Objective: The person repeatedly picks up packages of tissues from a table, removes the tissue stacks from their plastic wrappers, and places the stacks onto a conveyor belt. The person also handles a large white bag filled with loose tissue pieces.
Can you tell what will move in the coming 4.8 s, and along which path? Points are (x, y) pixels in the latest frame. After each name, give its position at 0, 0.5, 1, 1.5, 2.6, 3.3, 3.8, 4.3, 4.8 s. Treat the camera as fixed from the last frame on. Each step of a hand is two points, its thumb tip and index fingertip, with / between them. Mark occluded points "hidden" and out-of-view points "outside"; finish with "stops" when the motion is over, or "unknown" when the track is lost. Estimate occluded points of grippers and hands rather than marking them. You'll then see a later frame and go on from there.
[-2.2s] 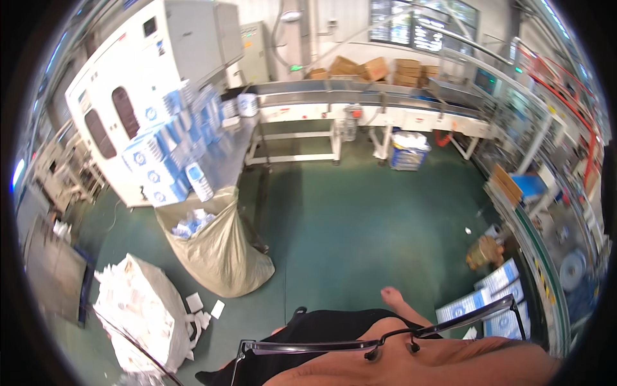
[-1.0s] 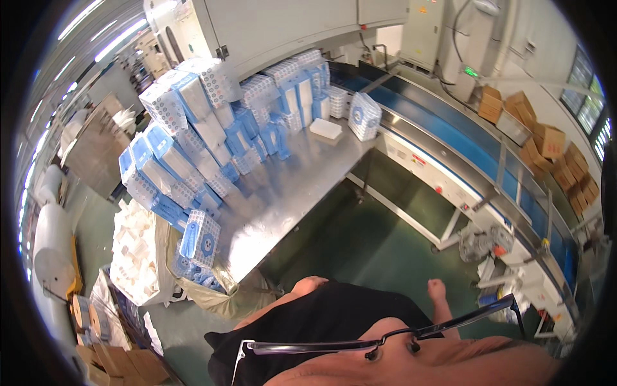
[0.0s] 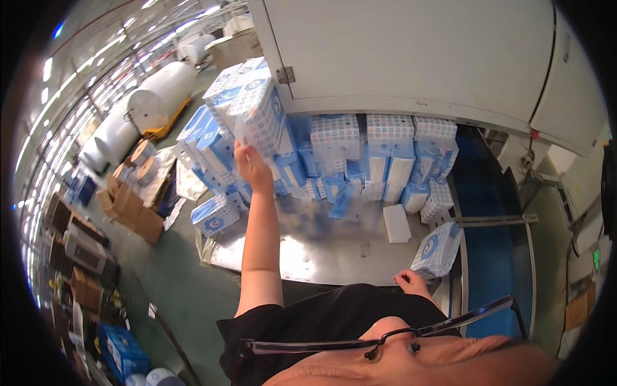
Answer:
blue and white tissue pack wrapper: (258, 114) (275, 218) (312, 243) (331, 244) (330, 208) (326, 216) (321, 240) (335, 251) (336, 245)
left hand: (251, 146)/(252, 147) (197, 248)/(209, 225) (282, 238)/(290, 233) (294, 243)/(291, 235) (329, 235)/(299, 212) (316, 229)/(291, 214) (313, 240)/(305, 234) (306, 224)/(303, 222) (321, 233)/(310, 220)
right hand: (396, 278)/(396, 278) (364, 261)/(379, 209) (330, 263)/(341, 214) (363, 264)/(375, 227) (354, 227)/(348, 214) (354, 214)/(348, 207) (348, 258)/(337, 227) (313, 235)/(313, 227) (400, 251)/(400, 235)

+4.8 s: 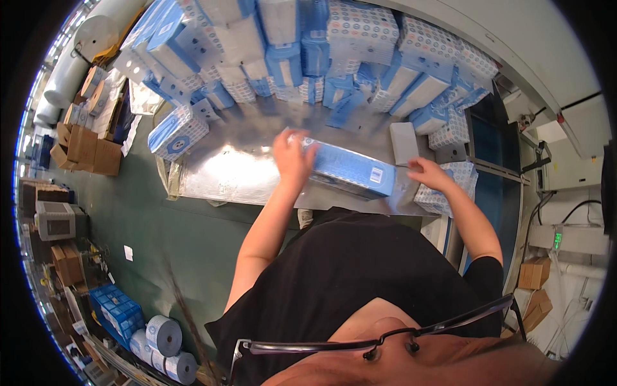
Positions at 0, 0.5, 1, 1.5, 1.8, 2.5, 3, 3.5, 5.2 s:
blue and white tissue pack wrapper: (347, 170) (333, 167) (327, 159) (332, 163) (323, 170) (199, 156) (201, 162) stops
blue and white tissue pack wrapper: outside outside outside outside outside outside outside outside (339, 179)
blue and white tissue pack: outside outside outside outside outside outside outside outside (241, 174)
white tissue stack: hidden (344, 165) (342, 185) (336, 177) (354, 179) hidden hidden hidden hidden
left hand: (321, 149)/(308, 133) (359, 202)/(344, 199) (335, 219)/(336, 209) (325, 210)/(323, 208) (336, 194)/(360, 159) (216, 155)/(192, 137) (227, 100)/(181, 85) (257, 29)/(189, 15) (284, 164)/(275, 149)
right hand: (409, 178)/(407, 159) (376, 142)/(381, 144) (366, 132)/(369, 132) (371, 136)/(371, 134) (370, 161)/(365, 161) (373, 170)/(372, 167) (378, 175)/(378, 169) (369, 166)/(368, 154) (326, 169)/(317, 141)

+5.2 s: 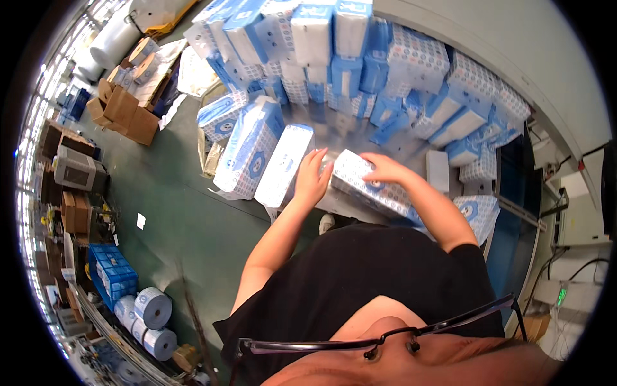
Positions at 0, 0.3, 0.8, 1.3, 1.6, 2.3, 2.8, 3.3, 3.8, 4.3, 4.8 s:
blue and white tissue pack wrapper: (378, 189) (385, 189) (368, 183) (384, 170) (382, 173) (374, 204) (385, 169) (375, 161) stops
white tissue stack: hidden hidden hidden (376, 188) (385, 176) (379, 181) (375, 205) (372, 200) (382, 195) (392, 184) (383, 180)
left hand: (330, 165)/(324, 150) (345, 159)/(344, 149) (393, 218)/(388, 197) (372, 223)/(368, 217) (343, 148)/(329, 134) (324, 164)/(322, 164) (343, 182)/(335, 162) (342, 201)/(334, 181) (330, 180)/(336, 165) (346, 185)/(340, 163) (345, 211)/(297, 194)
right hand: (366, 180)/(362, 153) (389, 189)/(382, 164) (404, 182)/(405, 184) (411, 151)/(411, 152) (434, 189)/(426, 191) (438, 187)/(427, 186) (421, 173)/(418, 176) (405, 214)/(417, 203) (428, 196)/(429, 184) (445, 198)/(445, 184) (421, 190)/(426, 171)

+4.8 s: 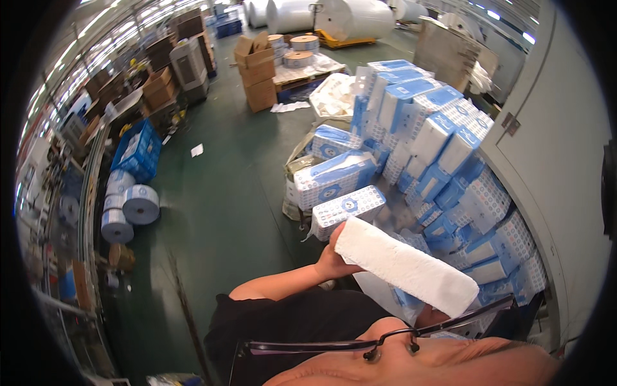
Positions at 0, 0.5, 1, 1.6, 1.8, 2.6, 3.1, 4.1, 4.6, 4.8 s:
white tissue stack: (406, 266) (300, 241) (231, 200) (237, 131) (249, 120) (318, 101) (329, 124) (329, 124) hidden hidden
large white bag of loose tissues: (335, 96) (335, 96) (335, 96) (335, 96) (335, 96) (335, 96) (335, 96) (349, 89) (333, 83) (330, 89)
left hand: (365, 266)/(349, 225) (256, 245)/(228, 217) (202, 201)/(189, 191) (216, 123)/(211, 116) (229, 111)/(225, 104) (302, 83)/(300, 78) (323, 99)/(321, 100) (320, 92)/(319, 95) (294, 87)/(294, 90) (291, 92)/(292, 94)
right hand: (425, 294)/(438, 284) (319, 243)/(329, 228) (237, 179)/(248, 151) (248, 114)/(262, 98) (257, 104)/(273, 93) (340, 84)/(342, 89) (347, 114)/(353, 121) (340, 128)/(337, 131) (324, 121)/(322, 126) (317, 137)/(317, 142)

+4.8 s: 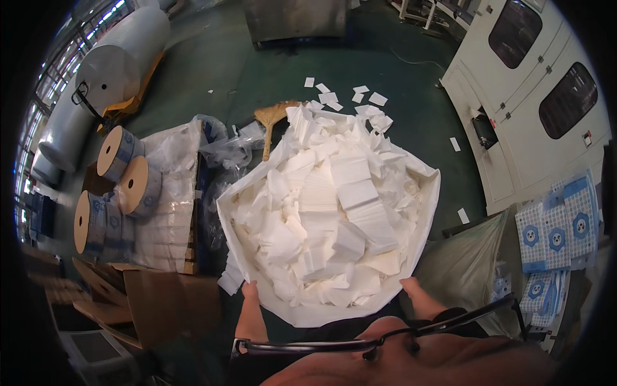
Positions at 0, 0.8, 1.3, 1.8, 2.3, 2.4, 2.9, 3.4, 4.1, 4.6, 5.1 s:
large white bag of loose tissues: (328, 214) (333, 254) (282, 269) (284, 274) (285, 270) (279, 273) (263, 291) (270, 290) (276, 306) (280, 304) (285, 300)
left hand: (258, 280)/(257, 277) (254, 328)/(253, 324) (202, 303)/(193, 299) (256, 352)/(261, 350) (248, 356)/(248, 356) (240, 357)/(237, 357) (193, 344)/(184, 344) (342, 362)/(328, 348) outside outside outside
right hand: (401, 278)/(404, 278) (396, 307)/(399, 306) (293, 359)/(300, 362) (352, 338)/(356, 341) (356, 337)/(359, 335) (350, 348)/(354, 346) (316, 384)/(318, 384) (344, 313)/(353, 311) (362, 365)/(367, 364) (370, 311)/(375, 311) (400, 342)/(401, 338)

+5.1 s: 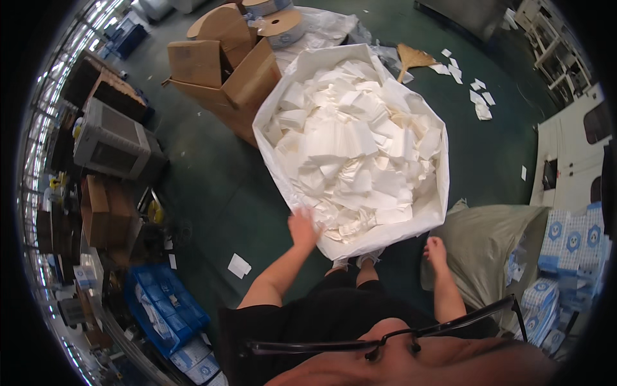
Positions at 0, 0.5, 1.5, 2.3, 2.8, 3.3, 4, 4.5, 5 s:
blue and white tissue pack wrapper: hidden hidden (538, 317) (536, 307) (533, 316) (524, 307) (518, 318) (522, 304) (523, 299)
white tissue stack: hidden hidden hidden (550, 298) (541, 301) (532, 304) (524, 316) (514, 325) (516, 327)
left hand: (324, 230)/(309, 211) (277, 218)/(275, 217) (453, 329)/(457, 321) (537, 317)/(548, 297) (524, 329)/(541, 315) (515, 320)/(508, 318) (512, 311)/(506, 311) (521, 315)/(515, 299) (517, 320)/(519, 299)
right hand: (428, 241)/(428, 241) (391, 347)/(392, 350) outside (466, 378)/(465, 377) (527, 352)/(533, 344) (542, 321)/(551, 309) (538, 316)/(540, 304) (535, 303)/(533, 300) (540, 302)/(535, 302)

